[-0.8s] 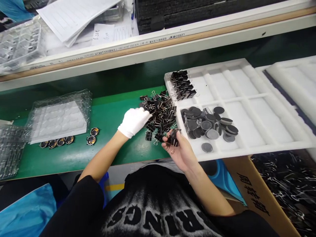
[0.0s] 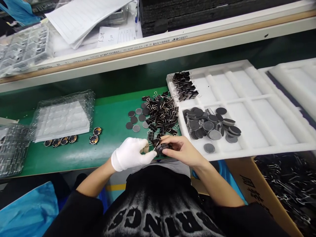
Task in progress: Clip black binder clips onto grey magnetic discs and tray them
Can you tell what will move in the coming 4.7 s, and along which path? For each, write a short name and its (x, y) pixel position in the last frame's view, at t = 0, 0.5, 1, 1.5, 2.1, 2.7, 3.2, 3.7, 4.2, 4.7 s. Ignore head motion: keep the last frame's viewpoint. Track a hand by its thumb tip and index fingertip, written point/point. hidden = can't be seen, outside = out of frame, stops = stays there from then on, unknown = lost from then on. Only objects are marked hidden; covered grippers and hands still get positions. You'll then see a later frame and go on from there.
grey magnetic disc: (164, 147) (172, 147) hidden hidden hidden hidden hidden hidden hidden hidden
grey magnetic disc: hidden hidden hidden hidden (201, 135) (205, 136) (199, 135) (148, 145) (141, 145) (127, 138)
round metal part with orange centre: (94, 140) (94, 140) (94, 140) (94, 140) (94, 140) (94, 140) (94, 140) (94, 140) (115, 136) (122, 139)
round metal part with orange centre: hidden hidden hidden hidden (86, 137) (86, 137) (89, 138) (92, 139) (102, 135) (104, 134)
black binder clip: (157, 144) (161, 153) (175, 138) hidden hidden hidden hidden hidden hidden hidden
left hand: (152, 150)/(141, 152) (157, 158)/(143, 160) (173, 135)/(167, 154) (189, 100)/(178, 101) (185, 102)/(178, 101) (134, 110)/(134, 108) (103, 144)/(94, 138) (106, 142)/(94, 141) (119, 142)/(113, 133) (129, 141)/(125, 136)
right hand: (162, 151)/(160, 146) (168, 152)/(162, 150) (185, 146)/(177, 145) (201, 136)/(200, 129) (200, 136)/(201, 131) (202, 135)/(203, 131) (202, 137)/(203, 131) (152, 144)/(150, 142) (145, 144)/(144, 142) (130, 137)/(128, 137)

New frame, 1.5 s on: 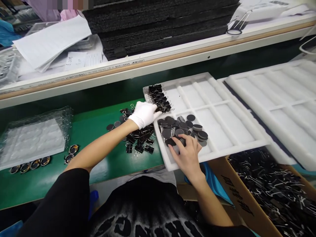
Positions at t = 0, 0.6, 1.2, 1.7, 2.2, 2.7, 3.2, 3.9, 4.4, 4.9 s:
grey magnetic disc: hidden (174, 144) (177, 144) (169, 145) (122, 161) (115, 161) (104, 154) (144, 158) (125, 160) (128, 158)
round metal part with orange centre: (69, 159) (69, 159) (69, 159) (69, 159) (69, 159) (91, 154) (98, 157) (128, 161) (105, 165) hidden
round metal part with orange centre: hidden (59, 159) (59, 159) (65, 159) (69, 159) (80, 154) (82, 152) stops
left hand: (160, 112)/(152, 113) (158, 114)/(153, 112) (104, 127)/(107, 125) (82, 163)/(72, 157) (85, 161)/(71, 161) (99, 159)/(93, 150) (109, 156)/(106, 151) (132, 152)/(134, 148) (114, 156)/(118, 150) (120, 164)/(111, 170)
right hand: (173, 144)/(173, 138) (173, 144)/(174, 140) (175, 144)/(176, 140) (171, 147)/(171, 141) (125, 159)/(124, 157) (118, 160)/(118, 158) (106, 153)/(105, 154) (140, 158)/(143, 154) (122, 162)/(123, 157) (126, 158)/(127, 153)

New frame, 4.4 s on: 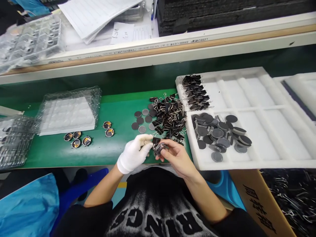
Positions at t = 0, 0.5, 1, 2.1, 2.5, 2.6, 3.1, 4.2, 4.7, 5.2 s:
grey magnetic disc: (161, 149) (166, 147) (170, 141) (169, 150) (170, 157) (174, 153) (183, 159) hidden hidden hidden
grey magnetic disc: hidden hidden hidden hidden hidden hidden hidden hidden (214, 141) (218, 147)
black binder clip: (156, 141) (157, 145) (160, 145) hidden hidden hidden hidden (220, 70) (220, 72) (219, 75)
black binder clip: hidden hidden hidden (161, 144) (161, 152) (161, 150) (171, 162) (211, 71) (211, 73) (210, 77)
left hand: (148, 143)/(149, 137) (153, 151)/(144, 155) (158, 155)/(154, 161) (155, 153)/(145, 152) (157, 157)/(142, 160) (155, 155)/(141, 160) (161, 166)/(146, 164) (210, 76)/(202, 74) (212, 77)/(204, 75) (141, 105)/(140, 99)
right hand: (160, 150)/(158, 145) (166, 147)/(164, 142) (169, 141)/(169, 138) (165, 152)/(162, 150) (166, 160)/(163, 156) (171, 156)/(166, 154) (175, 166)/(172, 167) (213, 151)/(211, 141) (217, 150)/(212, 140) (214, 145)/(213, 138)

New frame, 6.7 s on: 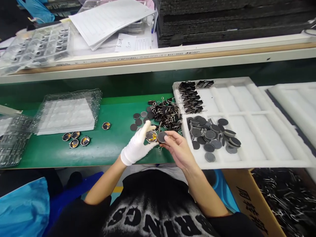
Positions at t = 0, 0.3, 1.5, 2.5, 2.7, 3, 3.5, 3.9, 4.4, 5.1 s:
grey magnetic disc: (162, 137) (165, 142) (159, 144) (165, 136) (165, 138) (165, 139) (179, 137) (169, 150) (178, 145) (182, 155)
round metal part with orange centre: (152, 136) (153, 138) (157, 146) hidden hidden hidden hidden hidden hidden hidden
black binder clip: hidden hidden (154, 134) (156, 142) (156, 145) (159, 143) (177, 146) hidden hidden hidden
black binder clip: hidden hidden hidden (155, 129) (155, 129) (155, 129) (155, 126) (163, 144) (162, 145) (171, 157)
left hand: (157, 142)/(150, 121) (166, 150)/(170, 131) (150, 131)/(155, 127) (152, 150)/(140, 154) (154, 153)/(142, 156) (156, 151)/(145, 156) (153, 130)/(148, 137) (156, 152)/(147, 151) (160, 154)/(153, 155) (164, 162)/(154, 161)
right hand: (163, 137)/(162, 135) (164, 145)/(164, 136) (160, 143)/(158, 138) (167, 134)/(166, 131) (166, 138)/(166, 133) (165, 140)/(166, 135) (179, 136)/(175, 135) (165, 152)/(164, 148) (173, 149)/(171, 144) (174, 161)/(172, 159)

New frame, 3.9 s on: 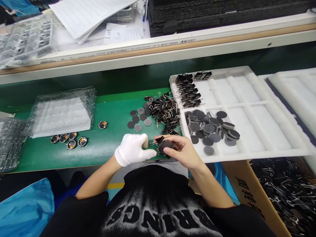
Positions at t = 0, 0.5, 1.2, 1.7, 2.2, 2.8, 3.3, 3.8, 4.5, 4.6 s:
grey magnetic disc: (166, 147) (175, 142) (180, 151) hidden hidden hidden hidden hidden hidden hidden
grey magnetic disc: hidden hidden hidden hidden hidden (208, 138) (211, 141) (194, 141) (169, 142) (174, 140)
round metal part with orange centre: (103, 124) (103, 124) (103, 124) (103, 124) (103, 124) (103, 124) (103, 124) (110, 127) (168, 145) hidden
black binder clip: hidden hidden hidden (219, 123) (214, 75) (212, 76) hidden hidden hidden hidden
black binder clip: (159, 141) (159, 142) (168, 154) (204, 121) (209, 72) (206, 74) hidden hidden hidden hidden
left hand: (153, 149)/(144, 149) (157, 151)/(150, 153) (162, 159)/(152, 158) (192, 122)/(186, 127) (207, 76)/(199, 76) (201, 78)/(194, 74) (101, 113)/(101, 111) (116, 129)/(110, 125) (160, 141)/(155, 134) (158, 128)/(148, 129)
right hand: (162, 149)/(160, 145) (170, 145)/(168, 141) (172, 158)/(169, 156) (207, 133)/(220, 122) (206, 134)/(210, 127) (204, 138)/(206, 130) (208, 141)/(208, 135) unknown

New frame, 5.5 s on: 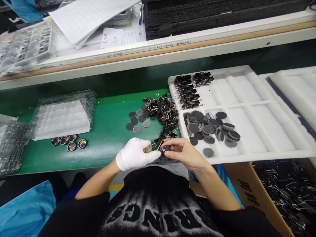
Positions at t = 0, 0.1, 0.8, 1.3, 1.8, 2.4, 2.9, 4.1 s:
grey magnetic disc: (166, 150) (166, 152) (166, 142) (173, 143) (159, 149) (167, 147) (170, 151) hidden
black binder clip: (159, 143) (159, 145) (160, 146) (170, 151) hidden hidden hidden (181, 149)
black binder clip: hidden hidden hidden hidden (154, 142) (153, 148) (157, 157) (172, 150)
left hand: (155, 151)/(143, 154) (156, 154)/(143, 156) (156, 154)/(147, 160) (153, 112)/(149, 113) (142, 143)/(143, 149) (148, 154)/(135, 157) (151, 163)/(137, 164) (163, 152)/(157, 159)
right hand: (163, 154)/(160, 148) (163, 156)/(161, 150) (165, 141)/(166, 137) (173, 144)/(172, 137) (155, 151)/(156, 144) (162, 151)/(160, 146) (164, 158)/(161, 153) (179, 150)/(177, 146)

